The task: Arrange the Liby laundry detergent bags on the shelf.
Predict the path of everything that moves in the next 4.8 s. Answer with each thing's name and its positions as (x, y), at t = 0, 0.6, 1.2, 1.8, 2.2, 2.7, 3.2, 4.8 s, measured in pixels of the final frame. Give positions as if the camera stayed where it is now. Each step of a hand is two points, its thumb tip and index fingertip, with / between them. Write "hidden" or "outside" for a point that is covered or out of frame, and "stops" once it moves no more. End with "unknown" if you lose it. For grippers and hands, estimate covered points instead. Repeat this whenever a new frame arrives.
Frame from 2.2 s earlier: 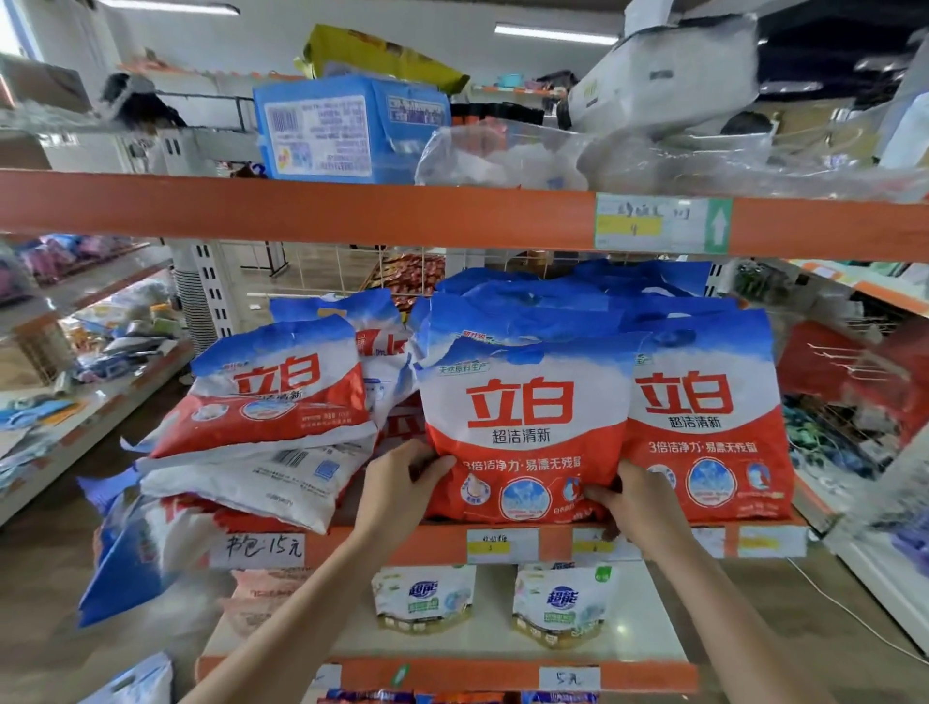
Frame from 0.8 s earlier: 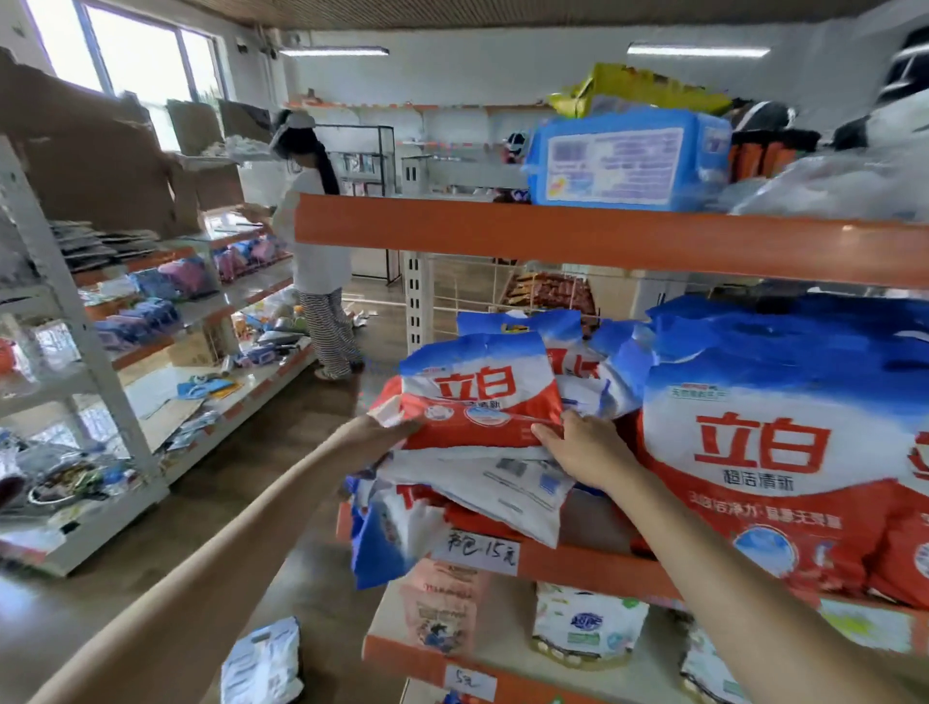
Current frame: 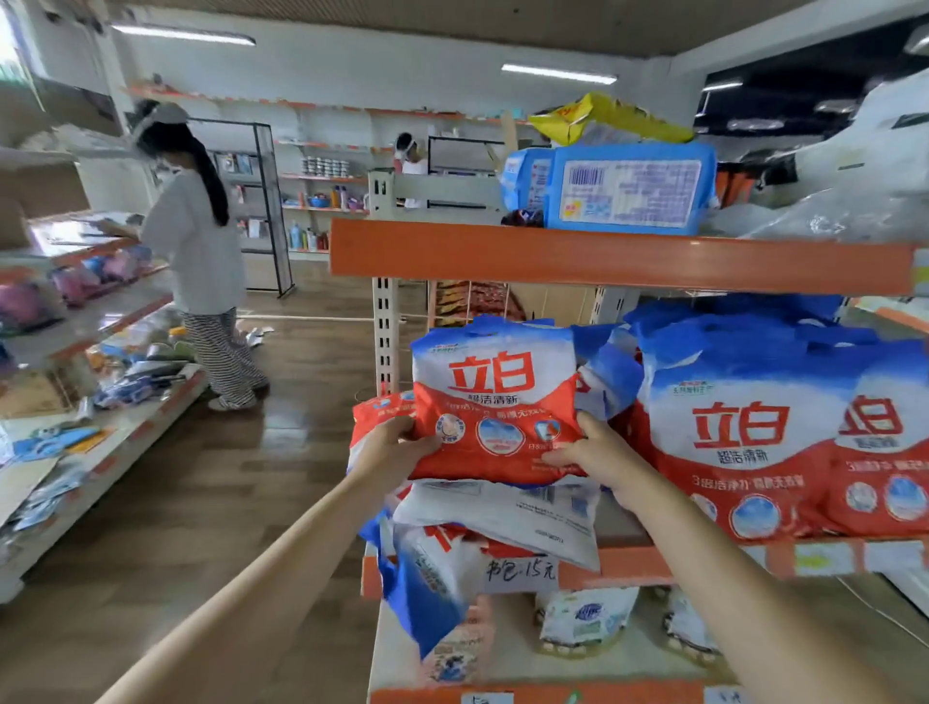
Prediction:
red, white and blue Liby detergent bag: (496, 404) (485, 442) stops
red, white and blue Liby detergent bag: outside outside outside outside outside outside (260, 636) (313, 486)
left hand: (446, 438)/(437, 437) (369, 469)/(358, 491) outside outside outside outside (229, 686)/(232, 695) unknown
right hand: (537, 460)/(543, 424) (404, 479)/(387, 464) (146, 692)/(145, 681) outside outside outside (225, 652)/(244, 667) (346, 430)/(360, 459)

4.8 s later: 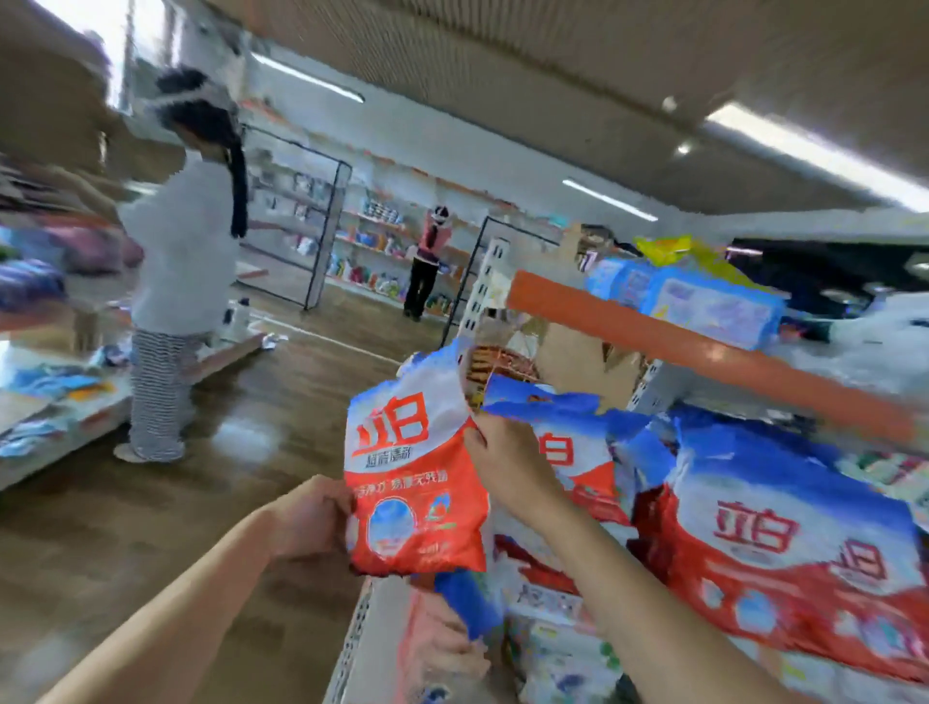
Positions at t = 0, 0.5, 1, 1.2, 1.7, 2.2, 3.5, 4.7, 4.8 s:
red, white and blue Liby detergent bag: (566, 457) (566, 457) (566, 457) (566, 457) (566, 457) (566, 457) (786, 433) (821, 434) (821, 434)
red, white and blue Liby detergent bag: (414, 464) (673, 451) (607, 455) (631, 446) (798, 462) (753, 464) (761, 489) stops
red, white and blue Liby detergent bag: hidden (543, 542) (543, 542) (543, 542) (543, 542) (543, 542) (543, 542) (573, 496) (598, 498)
right hand: (467, 423)/(471, 449) (669, 445)/(669, 460) (605, 489)/(630, 462) (648, 486)/(669, 447) (816, 506)/(838, 505) (739, 502)/(742, 489) (767, 461)/(786, 472) (553, 483)/(560, 507) (552, 462)/(571, 496)

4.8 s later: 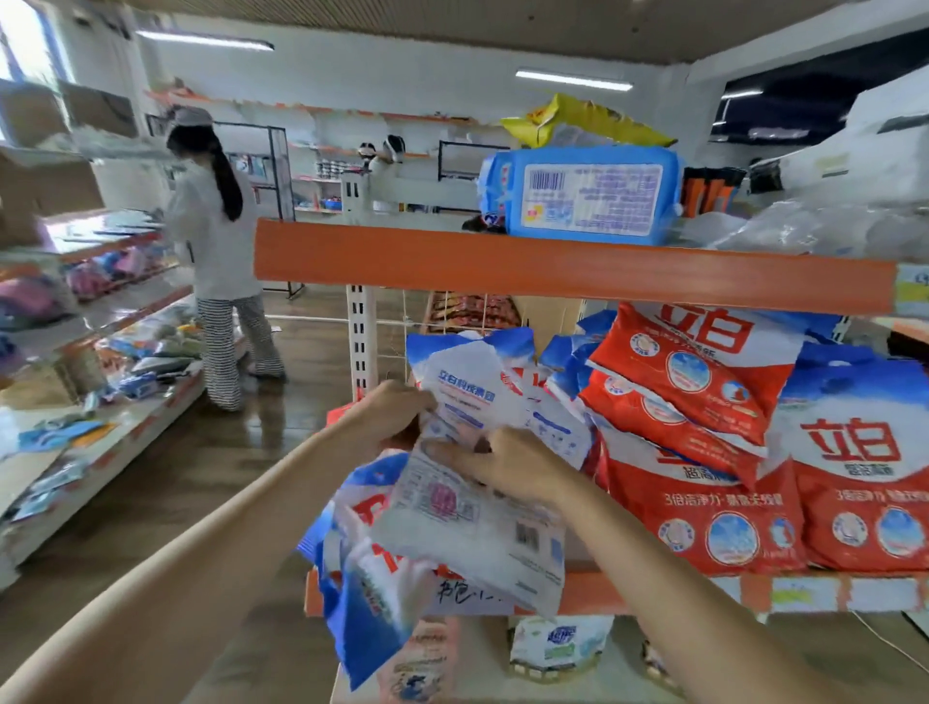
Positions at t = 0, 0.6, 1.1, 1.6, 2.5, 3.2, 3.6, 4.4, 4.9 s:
red, white and blue Liby detergent bag: (486, 479) (519, 451) (546, 454) (734, 346) (765, 357) (848, 389) stops
red, white and blue Liby detergent bag: hidden (475, 393) (475, 393) (475, 393) (505, 413) (515, 450) (519, 434) (722, 347) (727, 353)
left hand: (429, 411)/(438, 422) (485, 454)/(489, 467) (503, 448)/(493, 431) (578, 397)/(573, 388) (495, 424)/(457, 416) (469, 438)/(462, 456) (482, 429)/(479, 434) (681, 375)/(681, 381) (599, 414)/(598, 423)
right hand: (424, 447)/(468, 476) (541, 416)/(541, 439) (607, 455)/(589, 461) (752, 351)/(753, 356) (714, 373)/(708, 395) (528, 485)/(527, 470) (567, 464)/(565, 450) (741, 360)/(752, 372) (713, 411)/(699, 432)

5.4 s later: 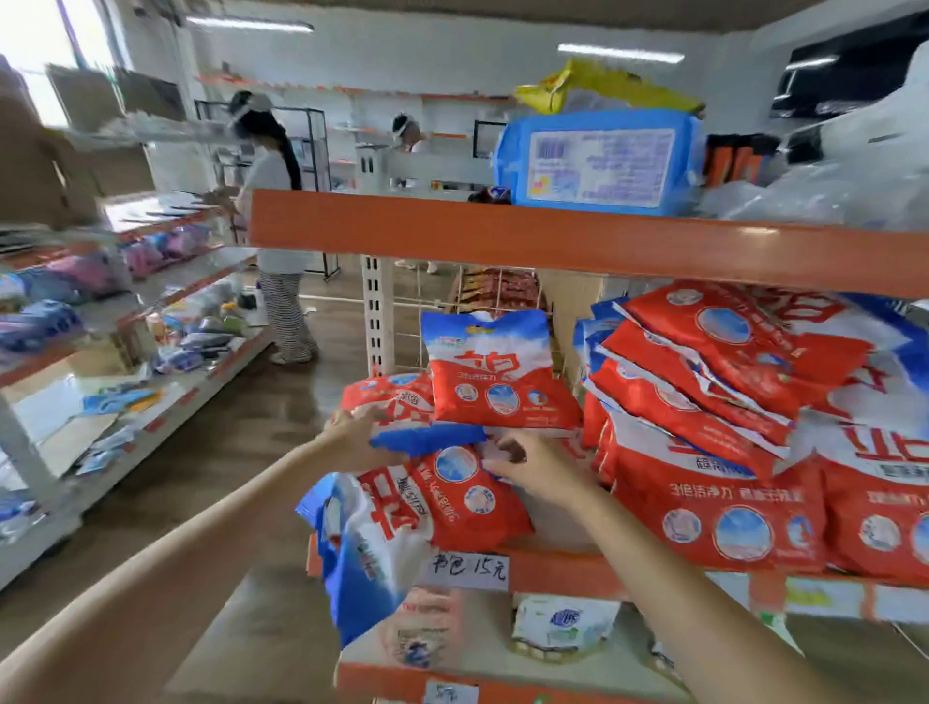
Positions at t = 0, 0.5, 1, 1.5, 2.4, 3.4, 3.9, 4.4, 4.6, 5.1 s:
red, white and blue Liby detergent bag: (496, 373) (496, 373) (496, 373) (496, 373) (466, 338) (435, 331) (396, 348) (446, 338) (445, 356) (432, 343)
red, white and blue Liby detergent bag: (395, 414) (419, 404) (395, 438) (462, 510) (461, 506) (461, 506) (461, 506) (461, 506) (461, 506) (454, 510)
red, white and blue Liby detergent bag: (559, 450) (559, 450) (559, 450) (559, 450) (523, 418) (501, 399) (492, 404) stops
left hand: (405, 456)/(386, 414) (404, 372)/(400, 381) (477, 452)/(468, 461) (471, 425)/(431, 429) (421, 310)/(425, 312) (421, 365)/(396, 326) (373, 386)/(378, 364) (402, 352)/(401, 344) (423, 390)/(394, 368) (450, 408)/(445, 409)
right hand: (482, 460)/(496, 454) (461, 433)/(485, 428) (505, 436)/(496, 402) (584, 473)/(560, 459) (530, 388)/(539, 379) (474, 399)/(473, 399) (460, 366)/(505, 332) (521, 332)/(509, 365) (511, 406)/(523, 406) (487, 429)/(491, 440)

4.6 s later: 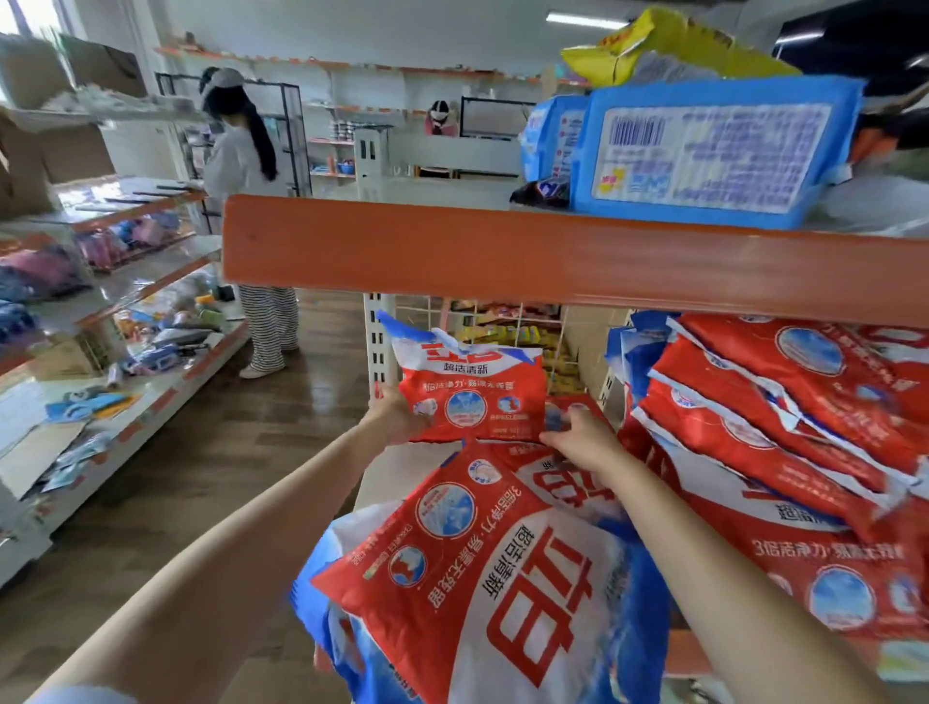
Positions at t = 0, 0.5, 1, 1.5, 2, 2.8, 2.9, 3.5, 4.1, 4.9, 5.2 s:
red, white and blue Liby detergent bag: (501, 573) (493, 585) (405, 491) (453, 431) (462, 372) (455, 383) stops
red, white and blue Liby detergent bag: (566, 476) (566, 476) (566, 476) (566, 476) (566, 476) (565, 470) (563, 466) (563, 475) (469, 460) (585, 458) (519, 455)
left hand: (434, 414)/(397, 387) (471, 442)/(464, 442) (335, 438)/(320, 445) (397, 470)/(388, 469) (425, 415)/(399, 394) (514, 505)/(525, 448) (526, 498)/(529, 444) (464, 437)/(480, 433) (426, 462)/(428, 424) (592, 458)/(591, 465) (484, 428)/(496, 420)
right hand: (538, 432)/(550, 430) (517, 467)/(520, 477) (474, 472)/(501, 493) (509, 422)/(529, 430) (503, 420)/(526, 404) (581, 465)/(586, 482) (575, 457)/(576, 469) (593, 519)/(610, 486) (513, 468)/(560, 490) (621, 400)/(606, 402) (582, 458)/(588, 495)

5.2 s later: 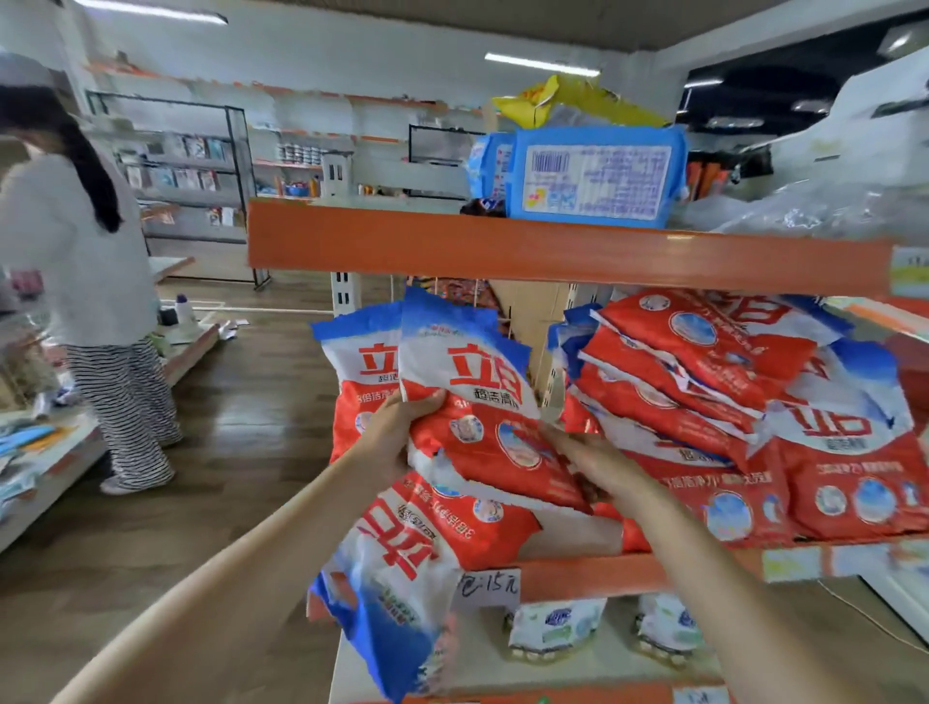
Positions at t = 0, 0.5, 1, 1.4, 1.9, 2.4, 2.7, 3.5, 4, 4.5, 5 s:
red, white and blue Liby detergent bag: (479, 406) (404, 369) (422, 368) (458, 375) (463, 379) (476, 374) (470, 369) (492, 365) stops
red, white and blue Liby detergent bag: (414, 544) (414, 544) (414, 544) (414, 544) (414, 544) (414, 544) (414, 544) (412, 522) (430, 503) (468, 456) (459, 460)
left hand: (449, 402)/(459, 395) (363, 369)/(338, 396) (399, 436)/(385, 415) (416, 426)/(397, 429) (425, 395)/(417, 406) (445, 440)/(414, 407) (432, 437)/(404, 400) (387, 470)/(396, 447) (415, 433)/(430, 416) (441, 428)/(463, 390) (439, 447)/(431, 484)
right hand: (531, 422)/(539, 458) (464, 395)/(478, 376) (458, 428)/(467, 409) (483, 411)/(491, 395) (477, 423)/(479, 411) (488, 430)/(523, 407) (488, 422)/(518, 386) (436, 472)/(443, 466) (466, 463)/(458, 448) (512, 448)/(534, 407) (484, 459)/(501, 435)

